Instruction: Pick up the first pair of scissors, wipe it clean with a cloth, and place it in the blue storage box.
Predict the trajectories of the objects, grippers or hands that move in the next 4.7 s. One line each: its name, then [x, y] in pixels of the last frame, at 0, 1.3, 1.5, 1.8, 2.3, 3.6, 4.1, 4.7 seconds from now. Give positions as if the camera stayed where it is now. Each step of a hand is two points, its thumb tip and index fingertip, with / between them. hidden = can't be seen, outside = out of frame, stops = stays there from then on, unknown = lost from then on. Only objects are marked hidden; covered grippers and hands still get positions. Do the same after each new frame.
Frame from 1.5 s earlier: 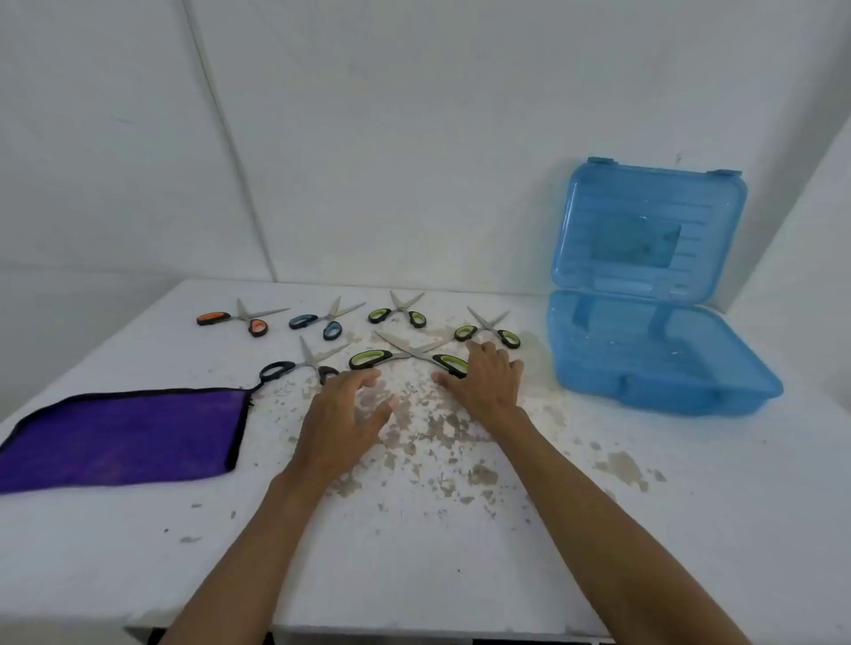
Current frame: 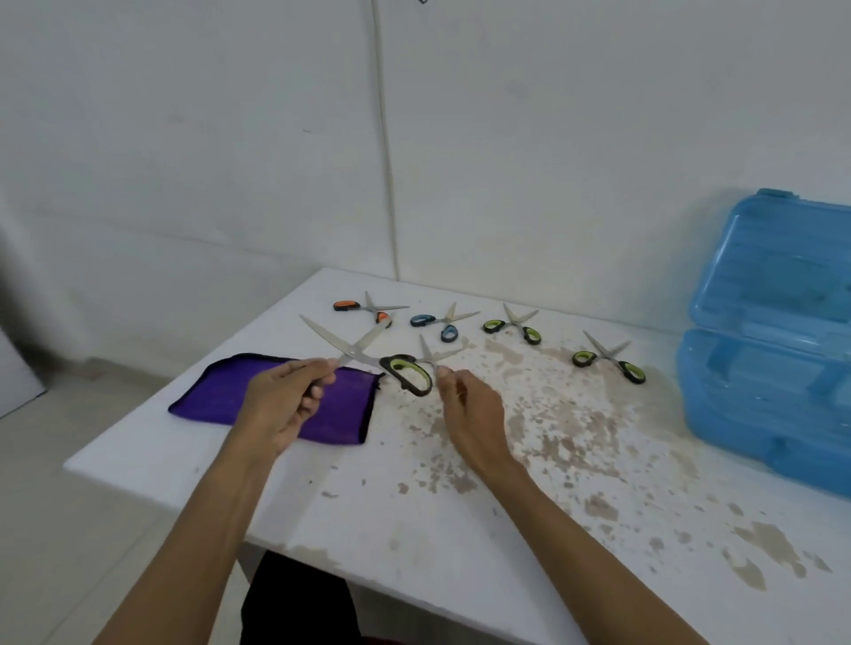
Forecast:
large black and green scissors: [354, 352] [492, 375] [490, 377] [490, 381] [507, 402] [503, 362] [495, 372] [499, 376]
purple cloth with black trim: [279, 396] [279, 396] [279, 396] [468, 468] [520, 452] [481, 458] [491, 465] [474, 465]
left hand: [330, 367]/[334, 368] [469, 383]/[472, 384] [468, 385]/[470, 385] [468, 388]/[469, 388] [483, 397]/[479, 395] [495, 366]/[489, 359] [487, 375]/[482, 369] [497, 382]/[494, 378]
right hand: [436, 370]/[433, 390] [599, 423]/[605, 443] [557, 457]/[574, 460] [579, 460]/[577, 462] [620, 413]/[625, 391] [547, 405]/[535, 396] [604, 379]/[592, 396] [526, 420]/[518, 365]

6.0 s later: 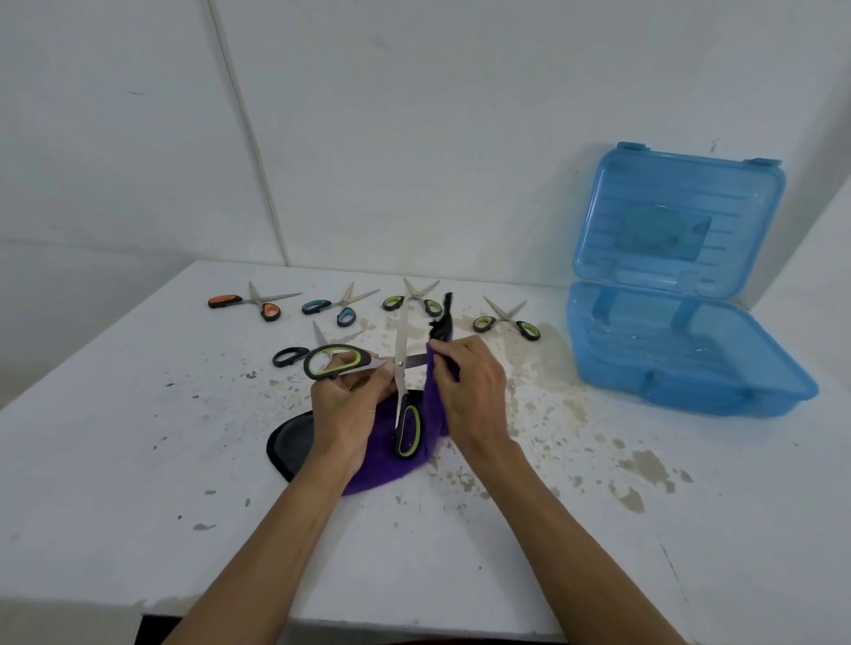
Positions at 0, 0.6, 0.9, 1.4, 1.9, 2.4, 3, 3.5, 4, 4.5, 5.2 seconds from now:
large black and green scissors: [400, 363] [401, 364] [399, 365] [395, 360] [408, 386] [406, 394] [424, 406] [427, 412] [399, 366] [412, 369] [404, 343]
purple cloth with black trim: [384, 450] [383, 448] [385, 445] [418, 427] [468, 400] [454, 398] [485, 409] [473, 419] [472, 417] [434, 408] [449, 424]
left hand: [392, 368]/[387, 366] [393, 365]/[390, 364] [390, 366]/[383, 364] [383, 364]/[380, 358] [401, 381]/[388, 374] [407, 408]/[394, 398] [415, 399]/[402, 396] [420, 405]/[405, 406] [391, 369]/[381, 368] [403, 370]/[395, 374] [394, 347]/[382, 339]
right hand: [442, 355]/[434, 339] [416, 360]/[419, 351] [459, 349]/[463, 343] [481, 369]/[508, 366] [558, 335]/[578, 324] [428, 404]/[426, 392] [536, 342]/[542, 333] [491, 356]/[489, 354] [533, 354]/[546, 349] [445, 370]/[453, 383] [456, 382]/[458, 379]

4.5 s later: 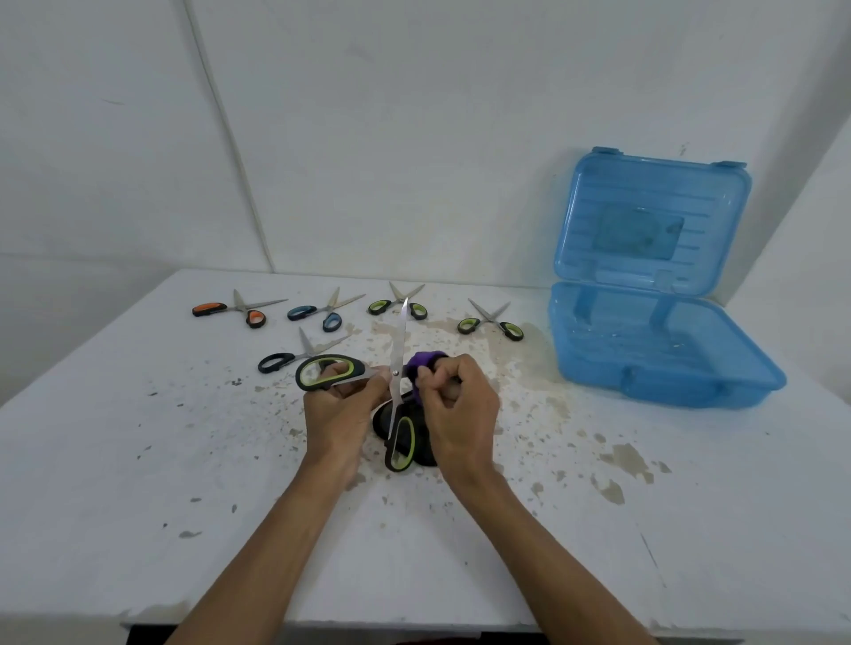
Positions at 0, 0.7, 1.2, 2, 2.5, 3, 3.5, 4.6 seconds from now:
large black and green scissors: [396, 372] [387, 347] [416, 363] [429, 362] [426, 356] [395, 353] [390, 354] [374, 359]
purple cloth with black trim: [416, 410] [433, 425] [436, 430] [436, 430] [436, 430] [436, 430] [467, 412] [459, 429]
left hand: [387, 374]/[379, 378] [377, 351]/[364, 343] [420, 369]/[412, 372] [393, 373]/[402, 369] [394, 370]/[401, 360] [367, 358]/[378, 357] [362, 357]/[373, 357] [349, 356]/[356, 359]
right hand: [427, 372]/[436, 385] [439, 384]/[442, 381] [425, 372]/[416, 398] [453, 385]/[439, 389] [452, 384]/[440, 386] [507, 358]/[512, 363] [523, 310]/[520, 308] [488, 380]/[510, 349]

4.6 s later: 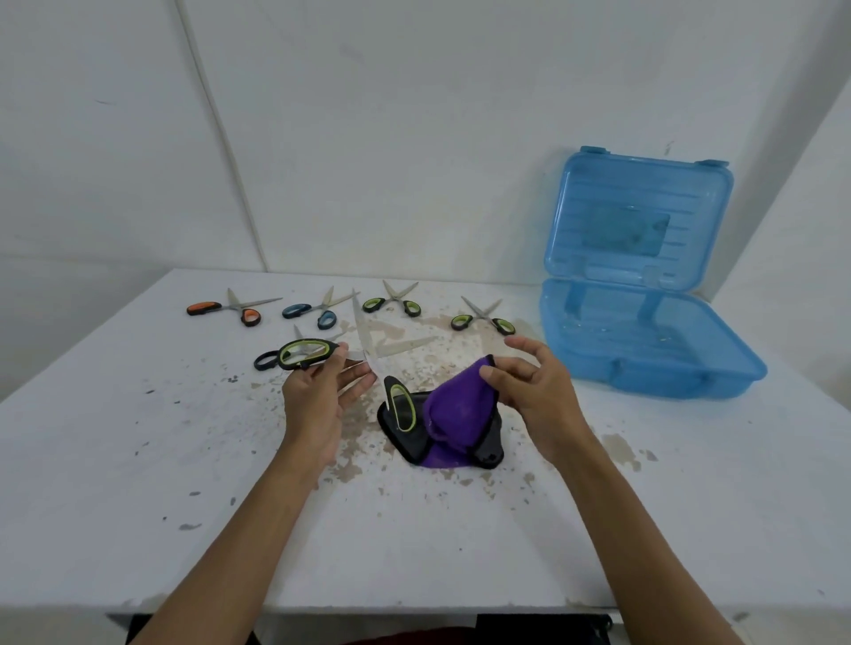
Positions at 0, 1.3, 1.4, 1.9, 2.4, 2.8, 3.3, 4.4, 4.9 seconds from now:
large black and green scissors: [368, 354] [395, 370] [396, 371] [397, 370] [385, 361] [387, 362] [388, 360] [395, 369] [397, 364]
purple cloth with black trim: [452, 418] [433, 412] [433, 414] [427, 411] [456, 412] [420, 418] [429, 424] [426, 422] [437, 417]
left hand: [344, 350]/[351, 354] [373, 359]/[380, 366] [373, 361]/[383, 366] [370, 356]/[378, 360] [358, 353]/[365, 356] [360, 352]/[367, 353] [360, 352]/[368, 352] [369, 356]/[379, 359] [368, 355]/[378, 355]
right hand: [480, 372]/[501, 342] [426, 422]/[398, 372] [424, 416]/[400, 370] [419, 377]/[421, 363] [501, 340]/[511, 325] [428, 390]/[412, 340] [444, 389]/[448, 343] [411, 369]/[411, 359] [446, 355]/[451, 346]

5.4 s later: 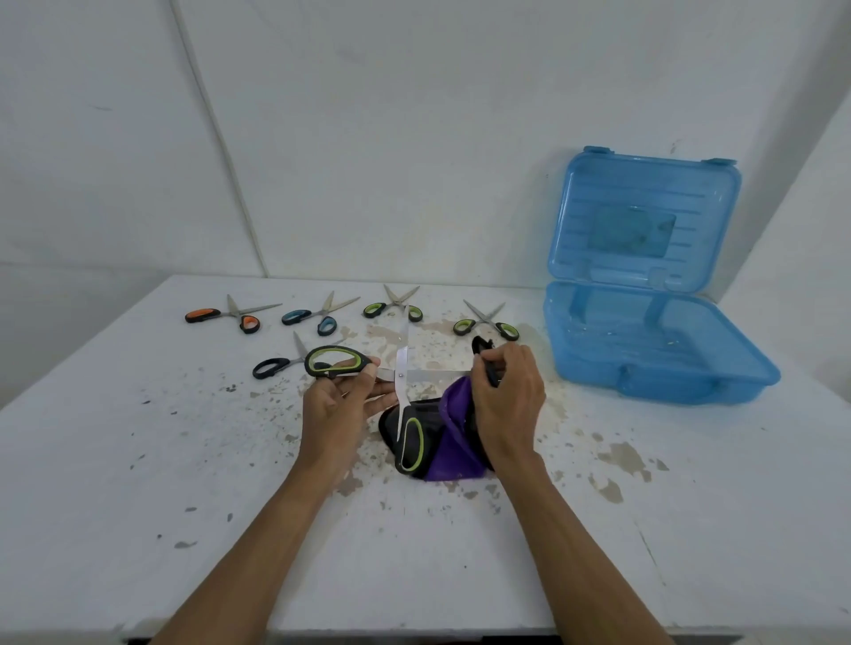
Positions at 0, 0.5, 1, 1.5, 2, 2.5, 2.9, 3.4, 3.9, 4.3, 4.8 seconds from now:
large black and green scissors: [402, 375] [393, 371] [396, 372] [410, 394] [421, 416] [416, 416] [423, 408] [395, 368] [391, 365] [384, 364] [398, 371]
purple cloth with black trim: [455, 427] [430, 428] [469, 415] [463, 408] [455, 419] [434, 442] [465, 405] [450, 427] [450, 427] [448, 428] [440, 414]
left hand: [371, 366]/[381, 364] [368, 363]/[377, 366] [368, 363]/[376, 365] [388, 376]/[394, 380] [403, 396]/[409, 395] [401, 395]/[406, 391] [401, 387]/[408, 386] [370, 362]/[377, 363] [368, 363]/[371, 362] [363, 363]/[365, 364] [373, 366]/[375, 368]
right hand: [480, 359]/[485, 361] [431, 374]/[434, 363] [525, 344]/[539, 336] [487, 332]/[492, 317] [454, 357]/[445, 345] [425, 406]/[422, 392] [483, 344]/[491, 340] [497, 352]/[492, 358] [455, 369]/[465, 374] [452, 443]/[494, 417] [470, 357]/[458, 361]

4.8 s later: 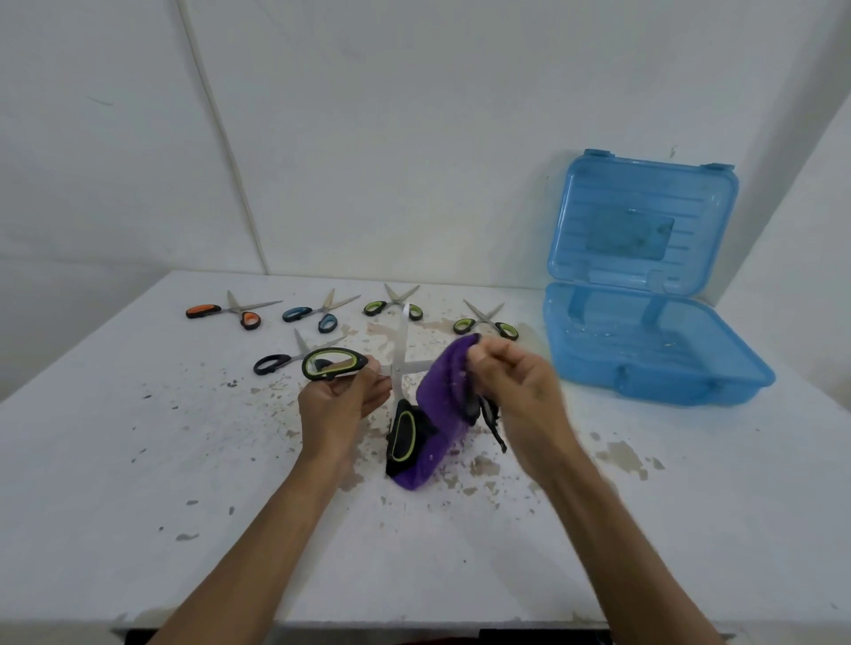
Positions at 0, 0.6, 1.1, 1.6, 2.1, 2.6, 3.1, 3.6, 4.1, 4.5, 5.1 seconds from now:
large black and green scissors: [399, 368] [405, 369] [407, 370] [407, 367] [409, 363] [420, 360] [430, 362] [414, 357] [398, 352] [402, 358] [399, 365]
purple cloth with black trim: [441, 411] [405, 426] [409, 430] [410, 433] [411, 433] [418, 445] [426, 441] [429, 435] [411, 430] [408, 433] [428, 418]
left hand: [374, 364]/[375, 366] [359, 354]/[382, 367] [355, 352]/[376, 365] [357, 357]/[379, 366] [360, 352]/[381, 359] [368, 349]/[391, 357] [368, 353]/[357, 327] [407, 369]/[407, 350] [391, 369]/[400, 354] [395, 380]/[406, 361] [382, 385]/[389, 367]
right hand: [471, 355]/[459, 359] [406, 403]/[406, 369] [427, 426]/[412, 374] [413, 395]/[413, 380] [404, 393]/[408, 374] [414, 377]/[405, 378] [433, 374]/[424, 392] [453, 356]/[438, 377] [423, 380]/[406, 349] [423, 392]/[410, 350] [468, 380]/[457, 339]

